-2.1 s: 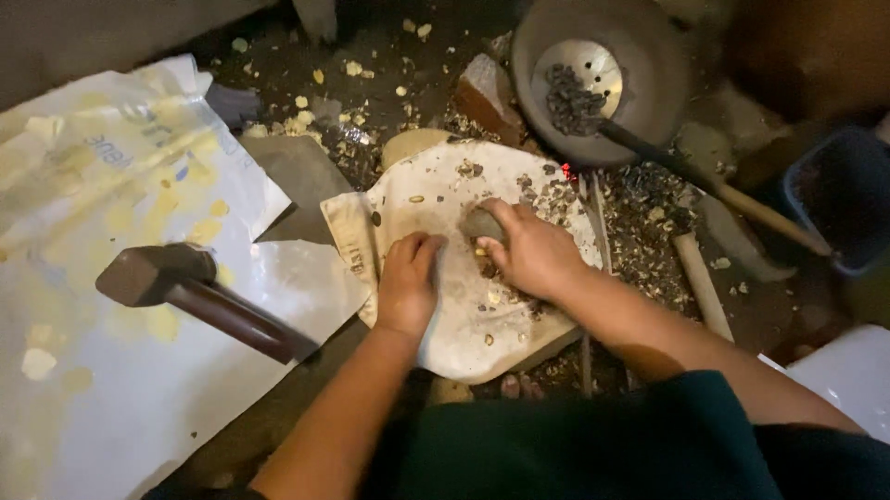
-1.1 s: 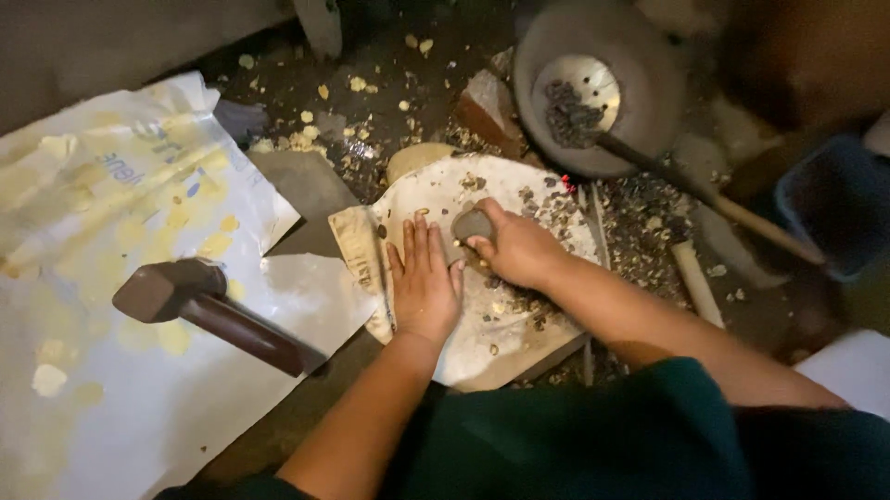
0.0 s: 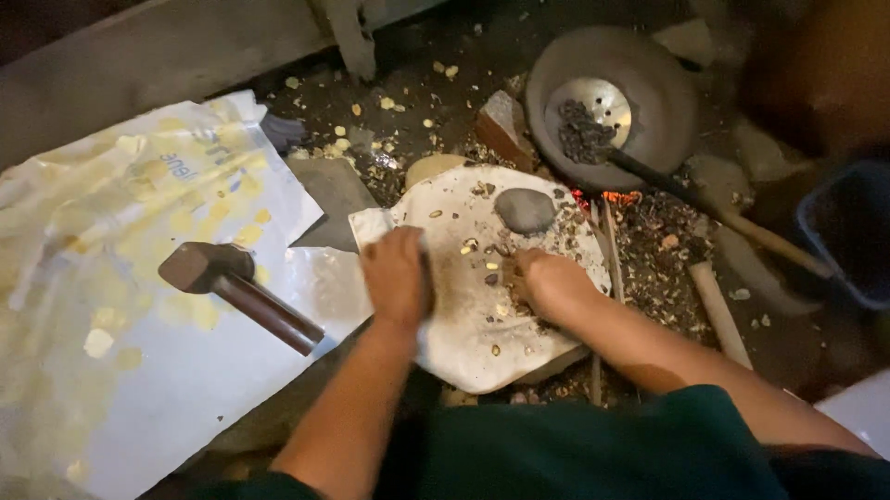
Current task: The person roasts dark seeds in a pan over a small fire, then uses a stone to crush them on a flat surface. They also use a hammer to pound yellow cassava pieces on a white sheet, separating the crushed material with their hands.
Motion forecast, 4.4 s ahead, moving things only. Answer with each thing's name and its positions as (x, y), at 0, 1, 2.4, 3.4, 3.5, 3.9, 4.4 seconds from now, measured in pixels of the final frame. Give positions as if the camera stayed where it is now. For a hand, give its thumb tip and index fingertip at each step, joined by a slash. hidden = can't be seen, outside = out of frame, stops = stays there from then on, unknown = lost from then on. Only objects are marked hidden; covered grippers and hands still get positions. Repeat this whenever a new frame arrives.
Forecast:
heavy brown hammer: (232, 285) (232, 285) (232, 285) (162, 339) (202, 342) (181, 322) (94, 322)
left hand: (417, 247)/(422, 232) (429, 235)/(434, 232) (110, 315)/(116, 305) (113, 374)/(92, 345) (62, 369)/(1, 355) (97, 370)/(92, 362) (134, 344)/(133, 340)
right hand: (513, 293)/(526, 280) (470, 261)/(467, 258) (256, 306)/(272, 267) (169, 366)/(168, 338) (206, 364)/(232, 337) (196, 352)/(220, 332) (109, 351)/(121, 345)

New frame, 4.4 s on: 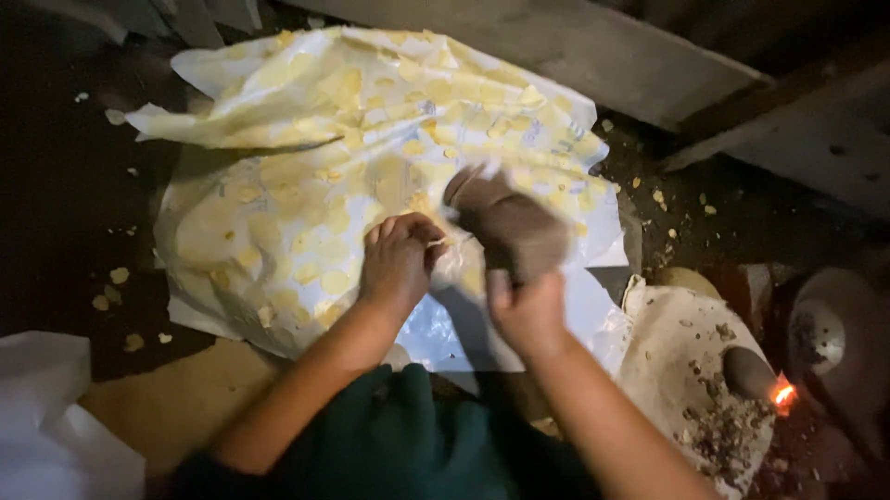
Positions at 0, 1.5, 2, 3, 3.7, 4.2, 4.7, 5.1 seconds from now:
heavy brown hammer: (515, 239) (494, 281) (482, 274) (498, 300) (537, 312) stops
long-handled perforated ladle: (832, 386) (832, 386) (832, 386) (832, 386) (832, 386) (854, 429) stops
left hand: (445, 249)/(437, 242) (385, 224)/(391, 228) (422, 269)/(427, 259) (475, 208)/(473, 167) (564, 250)/(611, 223) (717, 371)/(708, 353) (718, 396)/(713, 381) (724, 398)/(719, 384)
right hand: (499, 265)/(501, 265) (486, 307)/(512, 303) (479, 309)/(497, 310) (502, 332)/(522, 308) (717, 385)/(717, 360) outside outside outside

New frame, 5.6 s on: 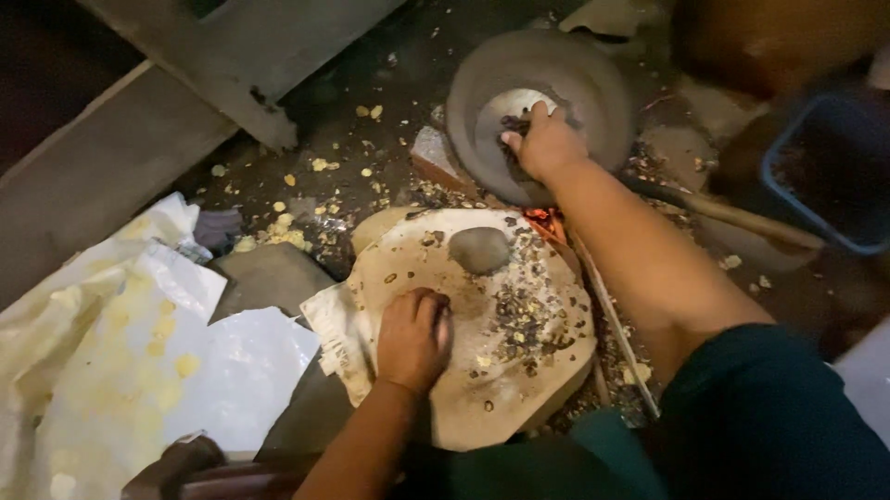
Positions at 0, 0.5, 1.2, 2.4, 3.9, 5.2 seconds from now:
round grey stone: (478, 249) (478, 249) (472, 251) (485, 301) (452, 308) (456, 299)
left hand: (448, 313)/(445, 305) (418, 278)/(435, 274) (461, 334)/(471, 320) (461, 321)/(455, 307) (427, 327)/(426, 309) (425, 313)/(417, 307)
right hand: (505, 136)/(537, 119) (521, 173)/(521, 166) (481, 281)/(454, 249) (485, 334)/(478, 294) (454, 331)/(443, 302) (448, 323)/(451, 292)

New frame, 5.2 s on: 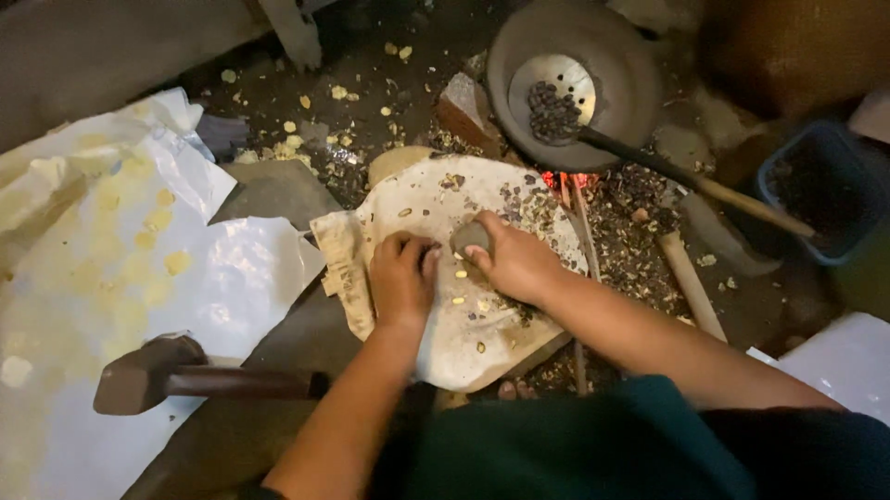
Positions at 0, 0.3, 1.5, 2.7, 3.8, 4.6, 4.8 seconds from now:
round grey stone: (471, 240) (467, 237) (518, 205) stops
heavy brown hammer: (181, 379) (181, 379) (181, 379) (181, 379) (185, 203) (227, 209) (226, 209)
left hand: (436, 252)/(429, 245) (439, 259)/(432, 241) (447, 262)/(457, 247) (5, 238)/(33, 248) (186, 248)/(156, 225) (71, 368)/(64, 369) (170, 320)/(169, 312)
right hand: (467, 257)/(471, 230) (467, 261)/(463, 226) (473, 282)/(474, 273) (268, 383)/(269, 345) (146, 274)/(185, 254) (185, 259)/(228, 229) (175, 262)/(224, 237)

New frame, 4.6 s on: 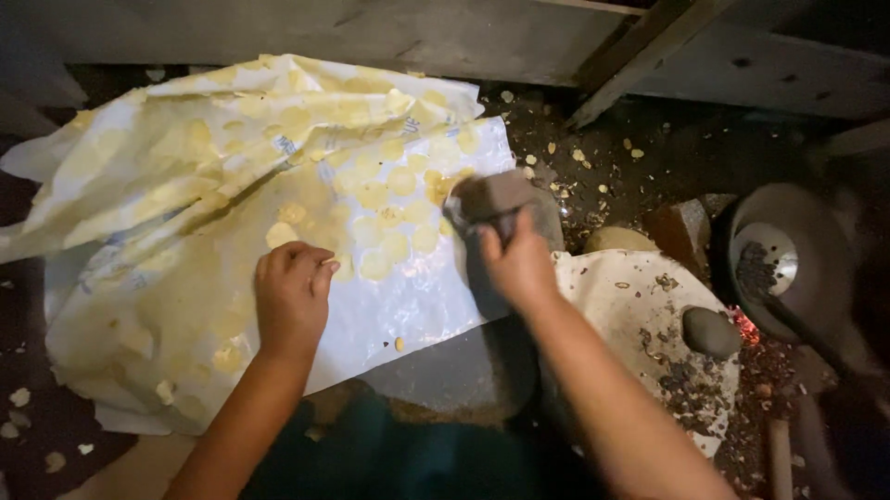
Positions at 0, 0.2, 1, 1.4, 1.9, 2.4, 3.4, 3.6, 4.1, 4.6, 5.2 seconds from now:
heavy brown hammer: (494, 206) (491, 206) (504, 225) (523, 215) (452, 245) (455, 251) (414, 268) (416, 253) (442, 285) stops
long-handled perforated ladle: (797, 328) (797, 328) (797, 328) (797, 328) (797, 328) (797, 328) (797, 328) (797, 328) (797, 328) (771, 328) (810, 344)
left hand: (336, 264)/(328, 260) (420, 268)/(423, 261) (434, 331)/(437, 329) (427, 266)/(431, 229) (309, 276)/(300, 268) (390, 289)/(399, 277) (353, 301)/(358, 299) (354, 309)/(358, 312) (363, 397)/(368, 388) unknown
right hand: (477, 233)/(508, 226) (474, 231)/(500, 229) (480, 261)/(504, 260) (494, 258)/(516, 254) (446, 275)/(473, 269) (450, 285)/(477, 282) (410, 297)/(439, 288) (412, 290)/(441, 274) (643, 281)/(620, 291) (831, 406)/(834, 391) (878, 412)/(850, 389)

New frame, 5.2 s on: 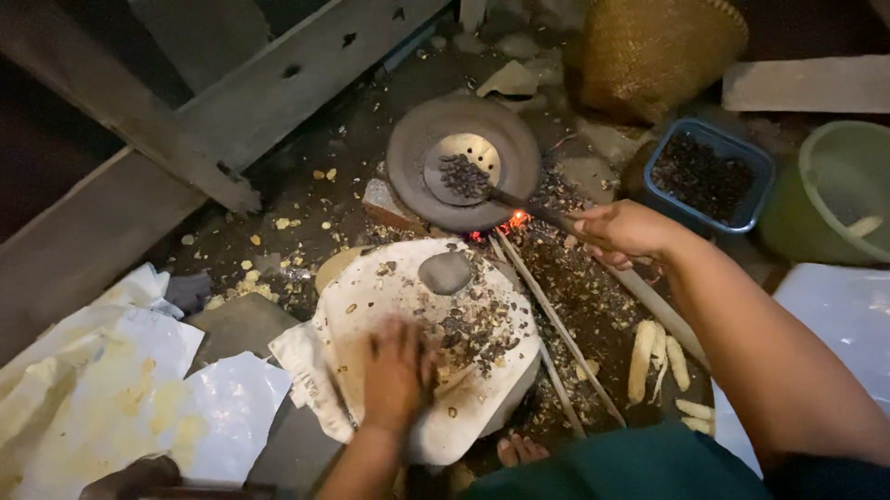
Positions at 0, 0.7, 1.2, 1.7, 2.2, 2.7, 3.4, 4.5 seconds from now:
long-handled perforated ladle: (526, 207) (515, 183) (526, 201) (493, 207) (495, 200) (497, 203) (499, 205) (506, 211)
left hand: (439, 359)/(419, 315) (455, 362)/(433, 325) (450, 363)/(432, 327) (448, 363)/(429, 328) (448, 365)/(428, 331) (448, 364)/(428, 330) (448, 366)/(429, 328) (434, 343)/(399, 305)
right hand: (578, 228)/(561, 222) (572, 233)/(561, 209) (581, 221)/(570, 218) (546, 226)/(529, 223) (546, 223)/(531, 227) (551, 233)/(534, 225) (556, 230)/(549, 221) (573, 234)/(557, 226)

